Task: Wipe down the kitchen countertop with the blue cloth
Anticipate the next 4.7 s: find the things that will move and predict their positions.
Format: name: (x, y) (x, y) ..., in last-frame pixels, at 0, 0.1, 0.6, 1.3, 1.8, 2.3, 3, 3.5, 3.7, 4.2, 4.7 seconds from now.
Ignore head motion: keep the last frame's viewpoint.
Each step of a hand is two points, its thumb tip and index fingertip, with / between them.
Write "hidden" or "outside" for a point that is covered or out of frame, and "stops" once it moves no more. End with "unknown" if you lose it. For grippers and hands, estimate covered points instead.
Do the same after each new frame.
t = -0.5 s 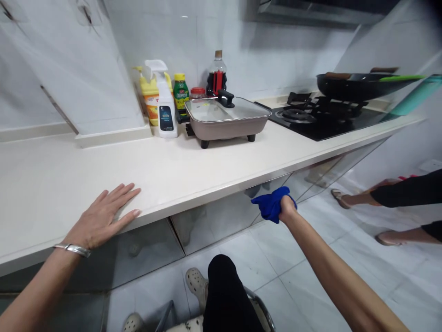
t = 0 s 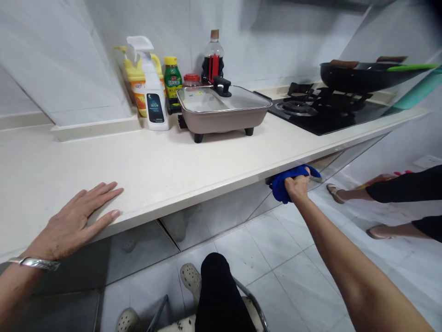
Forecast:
blue cloth: hidden hidden (262, 194) (176, 230) (227, 211) (200, 223) (135, 249) (116, 264) (120, 258) (169, 236) (188, 225)

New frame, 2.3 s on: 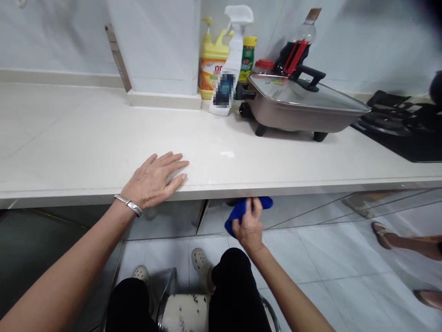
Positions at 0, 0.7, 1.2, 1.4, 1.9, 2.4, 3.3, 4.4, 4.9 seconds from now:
blue cloth: (244, 213) (179, 217) (162, 224) (168, 220) (212, 215) (230, 211) (291, 210) (390, 192) (301, 158)
right hand: (237, 216)/(248, 195) (172, 226)/(172, 202) (142, 224)/(135, 217) (166, 221)/(154, 203) (215, 216)/(199, 201) (240, 215)/(230, 201) (298, 207)/(299, 191) (413, 170)/(408, 161) (307, 148)/(317, 131)

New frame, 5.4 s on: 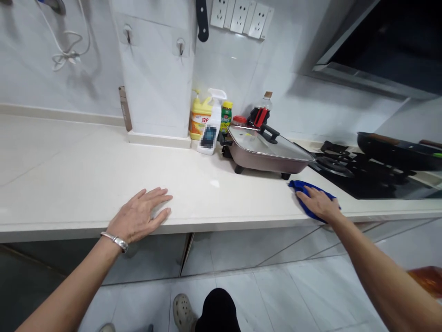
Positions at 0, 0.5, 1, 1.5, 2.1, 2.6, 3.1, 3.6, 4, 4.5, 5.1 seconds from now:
blue cloth: (312, 198) (289, 193) (225, 191) (214, 170) (211, 172) (161, 197) (147, 202) (193, 177) (191, 162) (144, 158) (68, 176)
left hand: (169, 211)/(171, 198) (169, 210)/(170, 198) (140, 234)/(147, 201) (116, 231)/(123, 198) (116, 233)/(121, 199) (118, 234)/(118, 194) (80, 208)/(93, 194) (58, 210)/(65, 190) (58, 212)/(66, 192) (56, 212)/(64, 193) (42, 207)/(49, 181)
right hand: (297, 191)/(303, 187) (271, 190)/(280, 183) (213, 198)/(217, 184) (203, 174)/(208, 164) (197, 177)/(204, 167) (137, 210)/(152, 189) (138, 215)/(140, 196) (181, 180)/(186, 170) (176, 163)/(184, 161) (125, 162)/(135, 158) (50, 192)/(52, 174)

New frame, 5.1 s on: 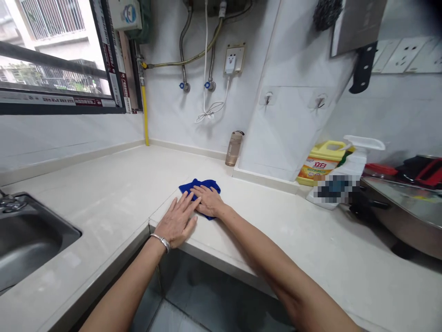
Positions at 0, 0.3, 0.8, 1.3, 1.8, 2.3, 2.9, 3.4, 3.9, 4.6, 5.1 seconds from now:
blue cloth: (200, 195) (205, 212) (238, 249) (355, 285) outside (373, 286) (299, 255) outside outside outside (331, 225)
left hand: (196, 219)/(200, 199) (196, 215)/(196, 194) (194, 210)/(191, 196) (194, 208)/(192, 200) (193, 209)/(193, 203) stops
right hand: (191, 204)/(190, 190) (192, 223)/(184, 209) (244, 266)/(227, 251) (364, 301)/(330, 271) outside/(429, 285) (370, 304)/(346, 272) (298, 272)/(282, 250) outside outside (414, 291)/(419, 276) (306, 223)/(313, 217)

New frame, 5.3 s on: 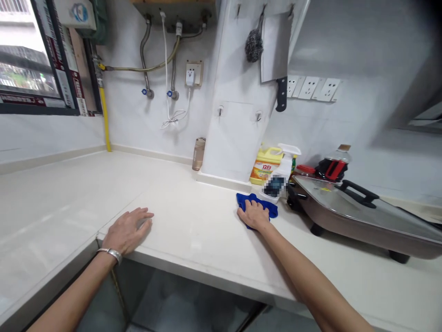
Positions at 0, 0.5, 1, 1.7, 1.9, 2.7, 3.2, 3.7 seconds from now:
blue cloth: (256, 207) (230, 196) (184, 192) (153, 224) (152, 226) (212, 238) (215, 238) (117, 215)
left hand: (151, 221)/(153, 217) (150, 222)/(153, 218) (149, 221)/(151, 212) (151, 220)/(153, 212) (151, 222)/(153, 214) (238, 245)/(217, 221) (238, 246)/(222, 222) (141, 213)/(129, 201)
right hand: (240, 209)/(246, 205) (214, 197)/(221, 194) (169, 198)/(173, 189) unknown

